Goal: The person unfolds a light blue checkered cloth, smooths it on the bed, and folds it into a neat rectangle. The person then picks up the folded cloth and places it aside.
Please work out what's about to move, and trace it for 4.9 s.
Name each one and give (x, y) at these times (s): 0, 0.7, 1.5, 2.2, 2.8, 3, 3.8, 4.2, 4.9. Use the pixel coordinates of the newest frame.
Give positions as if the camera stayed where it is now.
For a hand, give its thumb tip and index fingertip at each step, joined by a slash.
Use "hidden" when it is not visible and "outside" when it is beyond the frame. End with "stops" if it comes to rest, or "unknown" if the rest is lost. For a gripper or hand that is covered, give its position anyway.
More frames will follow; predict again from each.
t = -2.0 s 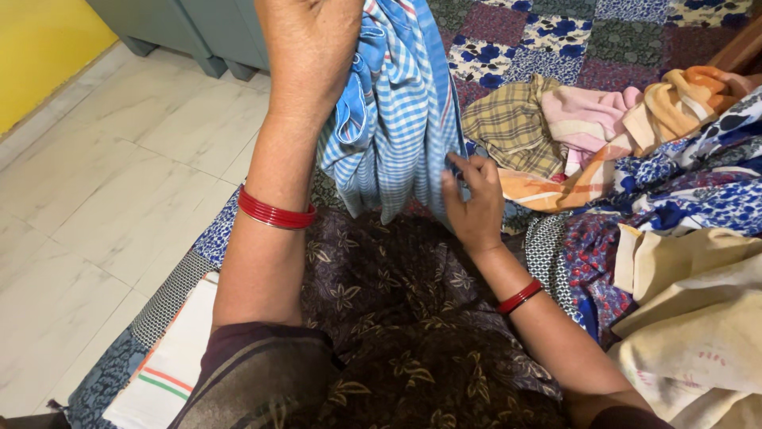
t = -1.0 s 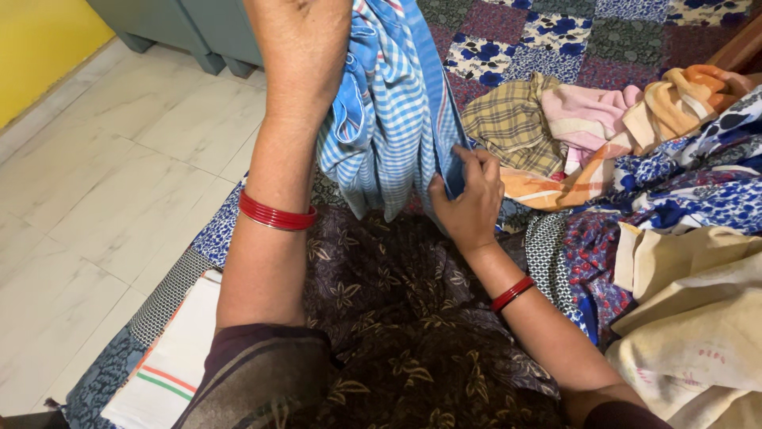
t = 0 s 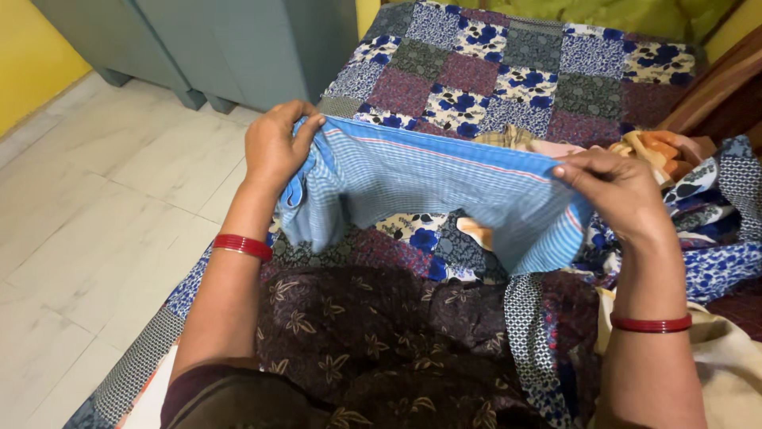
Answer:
light blue checkered cloth: (429, 176) (439, 160) (434, 239) (402, 204) (402, 196) (391, 190) (385, 184) stops
left hand: (323, 119)/(313, 116) (326, 107)/(315, 106) (437, 204)/(440, 181) (378, 160)/(378, 152) (365, 152)/(364, 145) (351, 145)/(351, 139) (340, 146)/(339, 137) stops
right hand: (561, 171)/(558, 162) (564, 151)/(571, 140) (448, 195)/(446, 188) (462, 213)/(463, 203) (464, 217)/(457, 203) (450, 220)/(445, 205) (403, 226)/(405, 218) (397, 231)/(395, 219) (388, 229)/(392, 213)

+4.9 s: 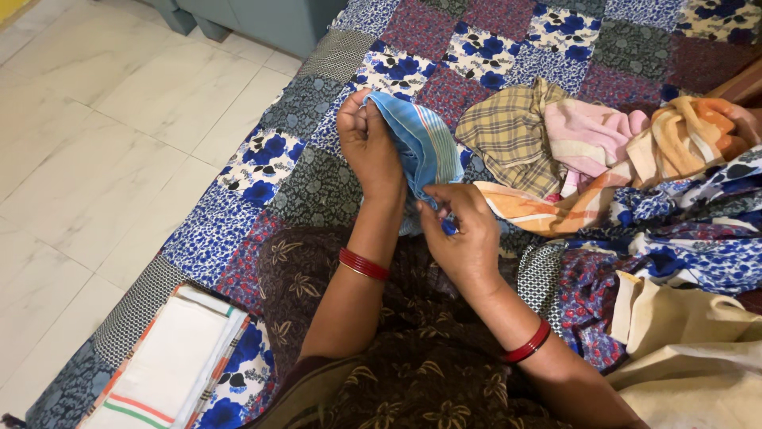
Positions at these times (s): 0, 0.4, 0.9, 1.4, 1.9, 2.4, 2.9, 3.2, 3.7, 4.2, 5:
light blue checkered cloth: (419, 149) (419, 154) (473, 181) (470, 185) (462, 244) (542, 36) (463, 123) (463, 127) (456, 123) (467, 135) (486, 163)
left hand: (371, 104)/(369, 93) (373, 101)/(372, 91) (418, 145)/(422, 134) (417, 145)/(422, 134) (486, 208)/(491, 193) (447, 82)/(431, 56) (353, 187)/(360, 156) (349, 161)/(351, 139) (402, 212)/(400, 195) (410, 218)/(404, 200) (459, 230)/(465, 215)
right hand: (422, 205)/(429, 188) (437, 202)/(437, 192) (586, 146)/(588, 143) (575, 156)/(569, 150) (476, 226)/(467, 205) (605, 105)/(614, 83) (597, 208)/(595, 204) (553, 195)/(548, 180) (502, 222)/(495, 219) (503, 224)/(498, 219) (497, 259)/(490, 254)

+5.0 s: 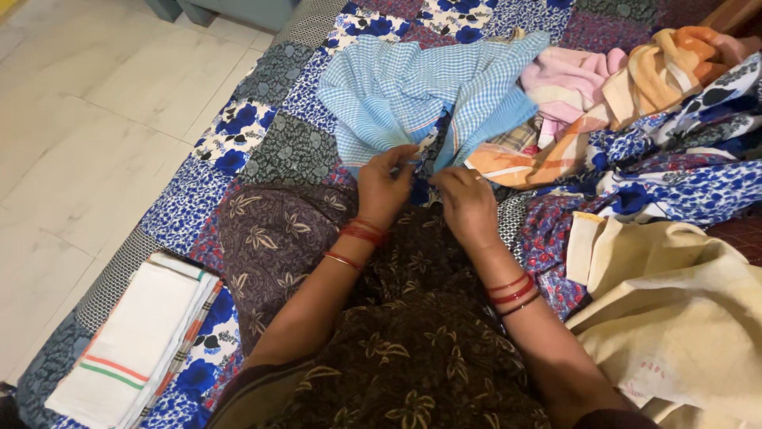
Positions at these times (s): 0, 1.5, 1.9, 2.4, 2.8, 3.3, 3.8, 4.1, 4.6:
light blue checkered cloth: (426, 89) (408, 105) (408, 106) (407, 108) (403, 102) (447, 127) (376, 107) (375, 106) (381, 98)
left hand: (409, 164)/(413, 148) (436, 173)/(422, 166) (433, 178)/(421, 171) (429, 172)/(419, 168) (441, 151)/(432, 141) (449, 75)/(439, 66) (463, 131)/(470, 99) (461, 142)/(462, 102) (451, 132)/(446, 117)
right hand: (444, 187)/(435, 181) (452, 181)/(461, 165) (455, 182)/(457, 158) (456, 183)/(453, 173) (455, 185)/(449, 180) (530, 137)/(528, 124) (476, 140)/(481, 132) (483, 141)/(490, 137) (471, 150)/(476, 139)

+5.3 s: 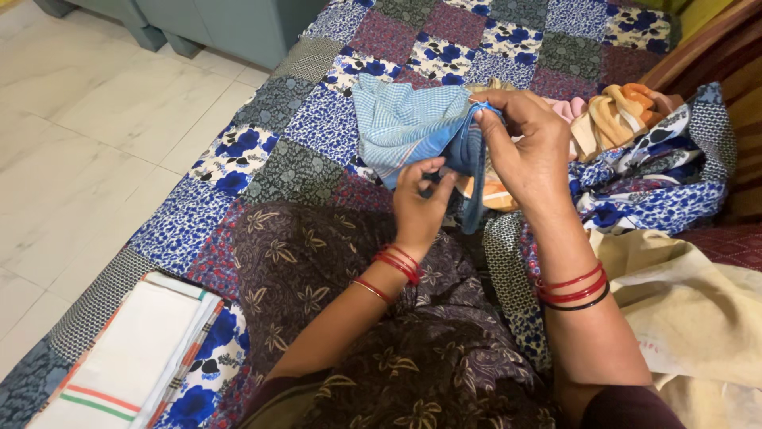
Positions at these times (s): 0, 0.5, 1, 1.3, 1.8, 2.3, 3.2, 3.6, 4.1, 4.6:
light blue checkered cloth: (423, 129) (419, 123) (430, 95) outside (472, 111) (464, 107) (449, 87) (492, 111) (448, 69) (466, 111)
left hand: (451, 173)/(442, 159) (474, 161)/(460, 143) (411, 101)/(415, 98) (440, 37)/(436, 30) (462, 124)/(461, 115) (463, 124)/(463, 112) (441, 81)/(438, 75) (424, 106)/(423, 97) (407, 20)/outside (405, 36)/(405, 33)
right hand: (481, 115)/(481, 103) (463, 119)/(463, 105) (514, 41)/(510, 30) outside (556, 15)/(554, 10) (568, 25)/(568, 21) outside (644, 0)/(642, 2) (614, 49)/(608, 51) (636, 39)/(630, 42)

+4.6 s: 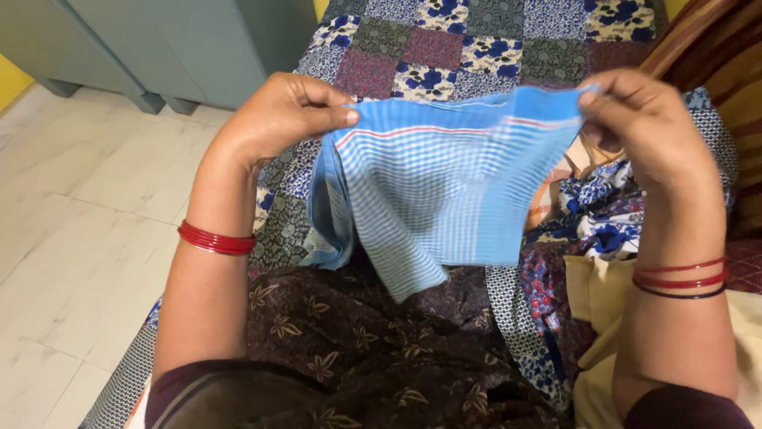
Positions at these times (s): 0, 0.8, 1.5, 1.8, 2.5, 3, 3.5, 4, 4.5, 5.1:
light blue checkered cloth: (429, 179) (421, 144) (422, 184) (422, 211) (419, 190) (447, 205) (440, 213) (457, 210) (469, 209) (469, 203)
left hand: (349, 118)/(351, 112) (329, 85)/(318, 74) (398, 142)/(393, 137) (445, 154)/(444, 142) (391, 153)/(399, 145) (356, 204)/(351, 202) (355, 220)/(347, 214) (461, 215)/(455, 197) (462, 195)/(461, 188) (461, 205)/(465, 191)
right hand: (601, 82)/(595, 84) (578, 76)/(574, 74) (512, 125)/(509, 108) (447, 164)/(440, 138) (493, 143)/(490, 124) (569, 125)/(568, 117) (561, 129)/(561, 119) (550, 132)/(552, 117) (551, 129)/(550, 116) (545, 125)/(546, 111)

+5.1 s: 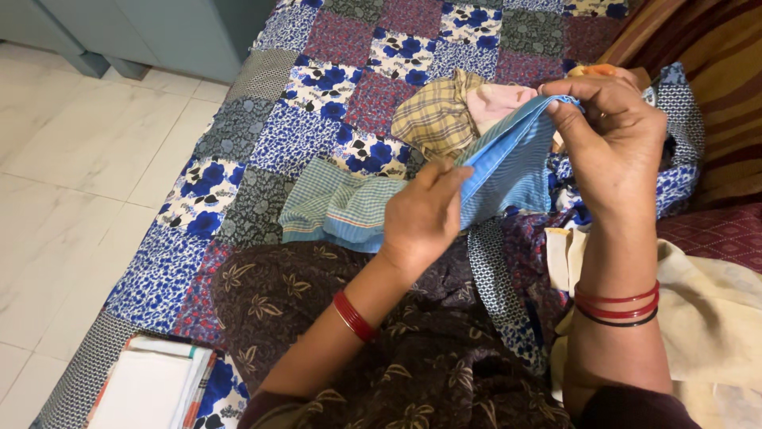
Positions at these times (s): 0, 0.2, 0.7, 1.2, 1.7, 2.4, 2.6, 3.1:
light blue checkered cloth: (470, 185) (471, 180) (450, 195) (442, 198) (441, 210) (436, 193) (437, 190) (434, 197)
left hand: (461, 187)/(466, 172) (485, 194)/(467, 176) (447, 168)/(437, 164) (448, 159)/(446, 155) (474, 162)/(475, 154) (440, 199)/(424, 187) (436, 197)/(424, 187) (424, 185)/(417, 183)
right hand: (551, 103)/(552, 89) (547, 105)/(547, 92) (559, 127)/(558, 113) (532, 150)/(526, 134) (488, 170)/(482, 145) (502, 139)/(504, 128) (503, 140)/(503, 129) (516, 141)/(515, 129)

